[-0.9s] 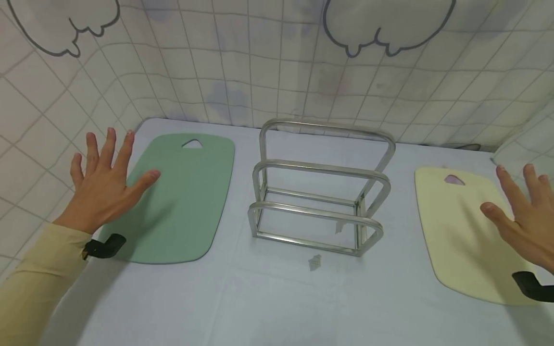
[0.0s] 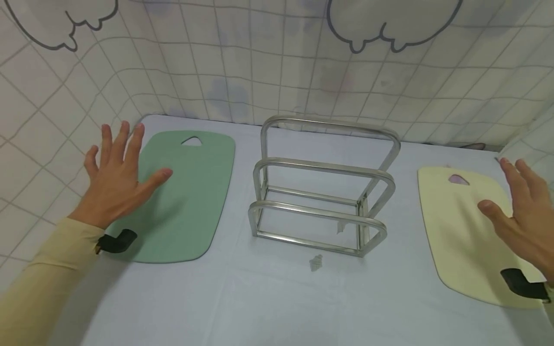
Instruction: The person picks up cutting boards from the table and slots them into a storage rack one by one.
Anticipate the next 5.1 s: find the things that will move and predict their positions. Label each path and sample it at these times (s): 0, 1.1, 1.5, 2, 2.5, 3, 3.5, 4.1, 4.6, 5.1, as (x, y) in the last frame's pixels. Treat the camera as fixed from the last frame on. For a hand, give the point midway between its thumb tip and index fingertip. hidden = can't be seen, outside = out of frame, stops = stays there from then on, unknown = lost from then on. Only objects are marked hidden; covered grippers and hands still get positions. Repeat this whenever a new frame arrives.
right hand: (483, 176) (462, 175) (452, 174) (439, 177) (427, 178) (414, 186) (410, 193) (398, 199) (390, 203) (387, 205)

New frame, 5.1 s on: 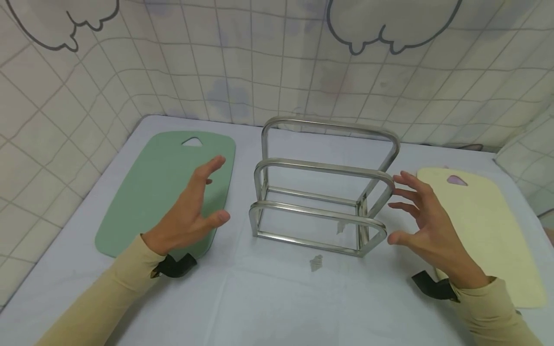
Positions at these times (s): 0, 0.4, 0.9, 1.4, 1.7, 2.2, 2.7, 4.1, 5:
left hand: (224, 184) (228, 185) (236, 190) (246, 197) (251, 197) (255, 198) (259, 197) (260, 202) (260, 204)
right hand: (387, 206) (382, 210) (379, 215) (377, 218) (375, 217) (372, 217) (370, 218) stops

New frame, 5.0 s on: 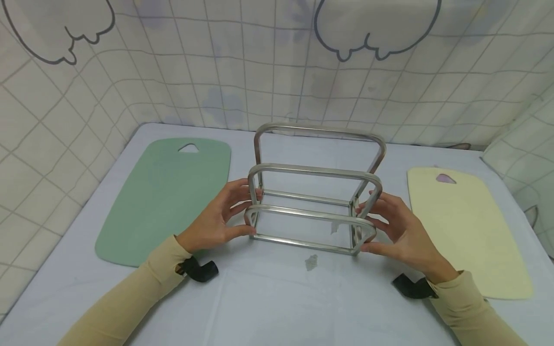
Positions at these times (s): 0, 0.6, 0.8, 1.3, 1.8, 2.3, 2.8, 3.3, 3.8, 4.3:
metal cutting board rack: (313, 188) (313, 188) (314, 187) (314, 187) (314, 183) (314, 181) (313, 179) (313, 177) stops
left hand: (255, 206) (255, 205) (254, 205) (255, 204) (256, 202) (256, 200) (256, 198) (257, 196) stops
right hand: (363, 220) (363, 220) (363, 219) (363, 218) (362, 215) (361, 213) (361, 211) (360, 209) (359, 206) (359, 205)

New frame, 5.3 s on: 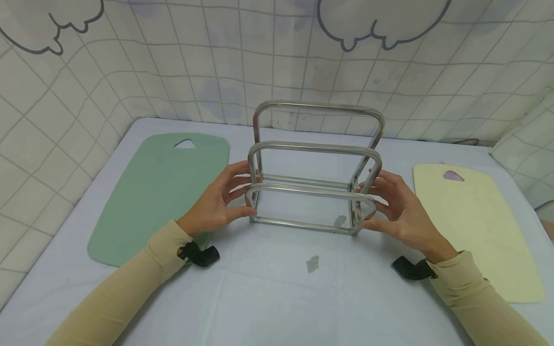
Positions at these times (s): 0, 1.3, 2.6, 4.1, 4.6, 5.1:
metal cutting board rack: (313, 167) (312, 162) (313, 158) (313, 154) stops
left hand: (256, 189) (256, 183) (258, 179) (258, 176) stops
right hand: (361, 199) (360, 193) (358, 188) (357, 184) stops

